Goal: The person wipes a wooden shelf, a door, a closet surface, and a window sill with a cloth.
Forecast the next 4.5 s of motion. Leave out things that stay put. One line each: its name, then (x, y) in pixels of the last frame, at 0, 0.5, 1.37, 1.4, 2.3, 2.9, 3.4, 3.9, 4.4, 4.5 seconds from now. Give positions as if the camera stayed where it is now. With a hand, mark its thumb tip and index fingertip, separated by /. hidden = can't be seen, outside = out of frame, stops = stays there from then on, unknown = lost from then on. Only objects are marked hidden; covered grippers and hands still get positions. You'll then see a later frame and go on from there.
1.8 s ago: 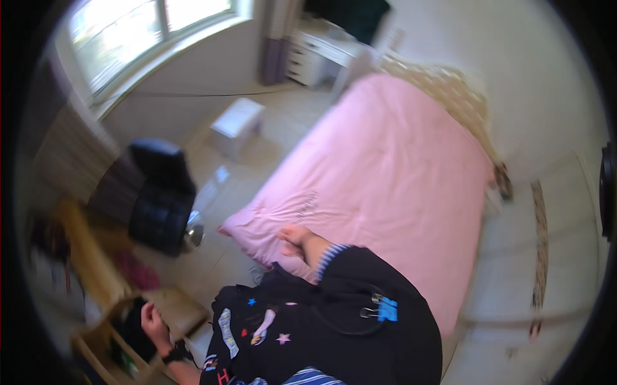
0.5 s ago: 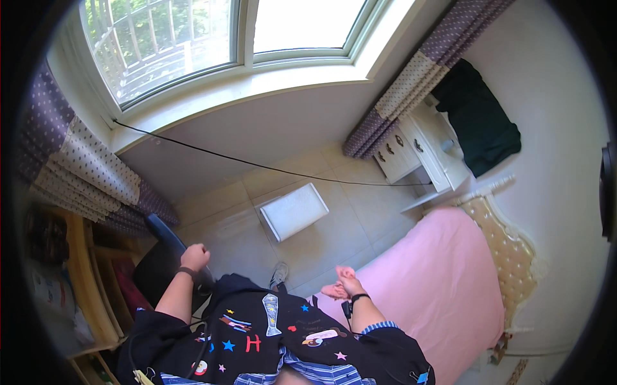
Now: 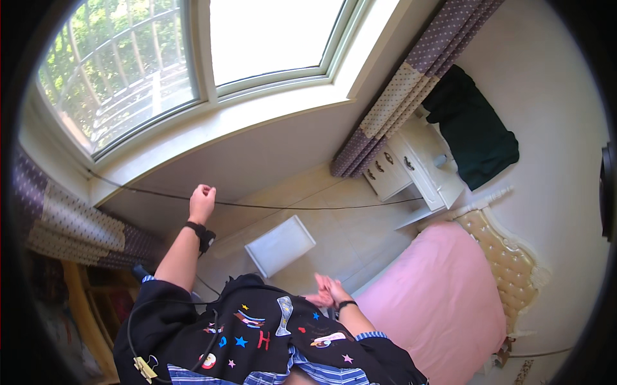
pink cloth: (321, 294) (370, 222) (296, 105) (293, 104) (275, 118) (242, 127) (338, 103) (338, 104) (230, 130) (201, 140)
left hand: (223, 182)/(220, 186) (182, 151)/(191, 159) (173, 172)/(182, 178) (170, 174)/(179, 181) (187, 160)/(197, 175) (186, 161)/(196, 176) (180, 163)/(190, 179) (184, 161)/(193, 175) (217, 130)/(208, 128) (222, 126)/(209, 122)
right hand: (336, 278)/(327, 279) (375, 205)/(371, 209) (280, 117)/(285, 115) (290, 111)/(295, 110) (274, 128)/(275, 118) (236, 131)/(234, 126) (335, 104)/(339, 103) (329, 100)/(332, 102) (218, 130)/(218, 130) (214, 133)/(208, 133)

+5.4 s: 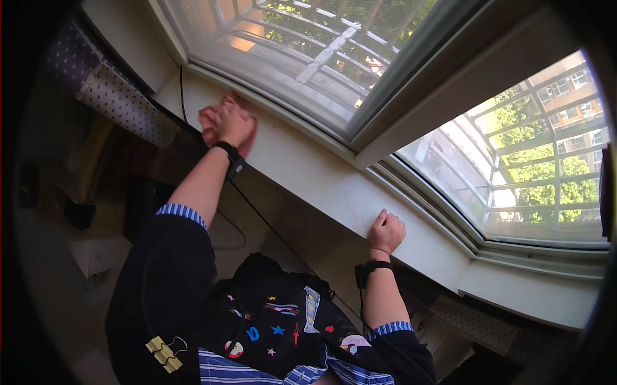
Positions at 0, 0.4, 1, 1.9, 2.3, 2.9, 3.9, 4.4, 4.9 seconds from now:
pink cloth: (226, 123) (321, 173) (323, 183) (198, 120) (311, 174) (334, 194) (190, 115) (326, 182) (234, 125)
left hand: (245, 116)/(236, 105) (334, 186)/(341, 172) (339, 192)/(343, 178) (219, 109)/(216, 110) (320, 176)/(317, 175) (351, 209)/(349, 204) (241, 113)/(234, 119) (352, 205)/(356, 200) (249, 123)/(248, 121)

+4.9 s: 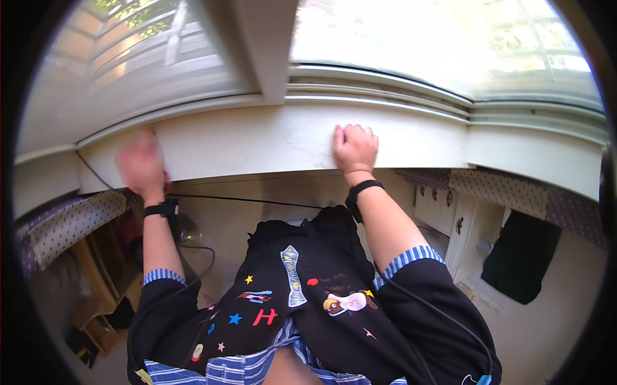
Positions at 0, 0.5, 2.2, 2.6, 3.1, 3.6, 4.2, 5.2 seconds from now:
pink cloth: (141, 158) (180, 161) (427, 148) (309, 134) (401, 136) (430, 147) (354, 141) (413, 152)
left hand: (150, 143)/(149, 142) (178, 136)/(171, 143) (238, 137)/(234, 140) (233, 138)/(230, 140) (222, 140)/(220, 141) (210, 125)/(207, 134) (215, 131)/(216, 139) (234, 123)/(236, 129)
right hand: (338, 127)/(345, 135) (320, 129)/(320, 138) (430, 131)/(437, 138) (309, 139)/(315, 128) (407, 128)/(416, 119) (440, 138)/(437, 133) (360, 139)/(359, 132) (419, 129)/(420, 136)

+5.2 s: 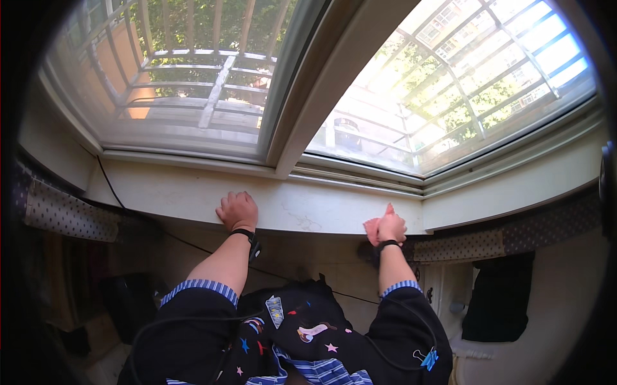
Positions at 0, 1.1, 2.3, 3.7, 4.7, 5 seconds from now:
pink cloth: (380, 226) (349, 228) (400, 233) (289, 220) (388, 220) (310, 240)
left hand: (244, 191)/(243, 197) (225, 190)/(221, 197) (226, 191)/(224, 198) (248, 193)/(244, 199) (238, 190)/(233, 196) (232, 190)/(226, 196)
right hand: (384, 207)/(385, 214) (349, 221)/(352, 219) (399, 216)/(399, 216) (282, 207)/(292, 208) (394, 212)/(394, 214) (319, 214)/(317, 214)

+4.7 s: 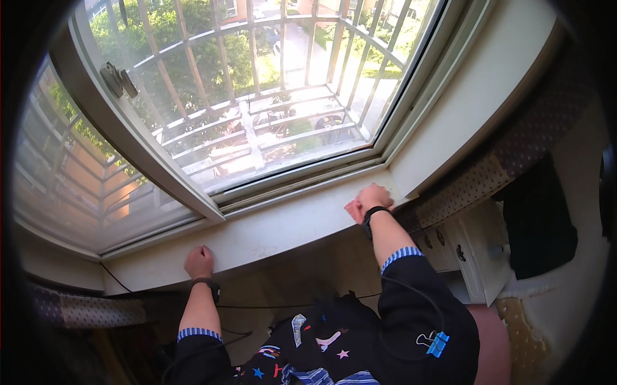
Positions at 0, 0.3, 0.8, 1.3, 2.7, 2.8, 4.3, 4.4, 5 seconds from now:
pink cloth: (360, 205) (280, 261) (366, 212) (249, 283) (248, 248) (266, 241) (246, 344) (235, 363) outside
left hand: (204, 244)/(203, 250) (199, 245)/(198, 252) (210, 239)/(209, 247) (206, 242)/(206, 249) outside outside unknown
right hand: (361, 194)/(363, 196) (276, 234)/(278, 234) (372, 190)/(371, 194) (234, 264)/(239, 259) (235, 248)/(237, 240) (253, 238)/(259, 230) (221, 329)/(230, 339) (212, 350)/(220, 358) outside

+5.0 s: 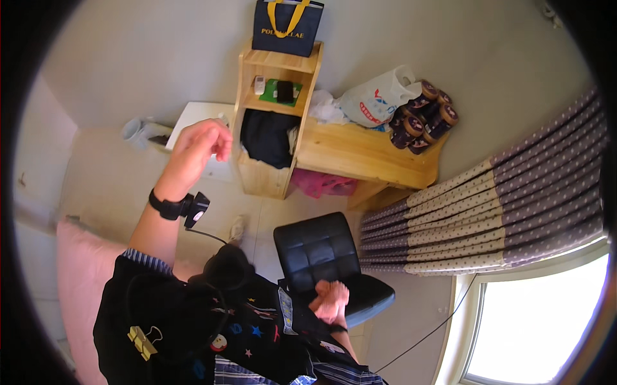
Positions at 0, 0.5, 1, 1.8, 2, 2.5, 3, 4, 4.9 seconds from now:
pink cloth: (326, 300) (301, 208) (312, 64) (316, 67) (318, 59) (319, 68) (316, 64) (308, 67) (270, 70)
left hand: (202, 129)/(216, 144) (192, 89)/(196, 100) (155, 98)/(161, 108) (276, 65)/(270, 66) (276, 66)/(270, 66) (275, 70)/(273, 68) (274, 68)/(272, 68) (248, 51)/(238, 54) (247, 56)/(247, 51)
right hand: (314, 294)/(319, 291) (319, 193)/(312, 196) (310, 61)/(321, 56) (318, 49)/(320, 53) (321, 42)/(320, 45) (325, 48)/(322, 47) (317, 57)/(318, 59) (301, 64)/(310, 61) (274, 60)/(279, 63)

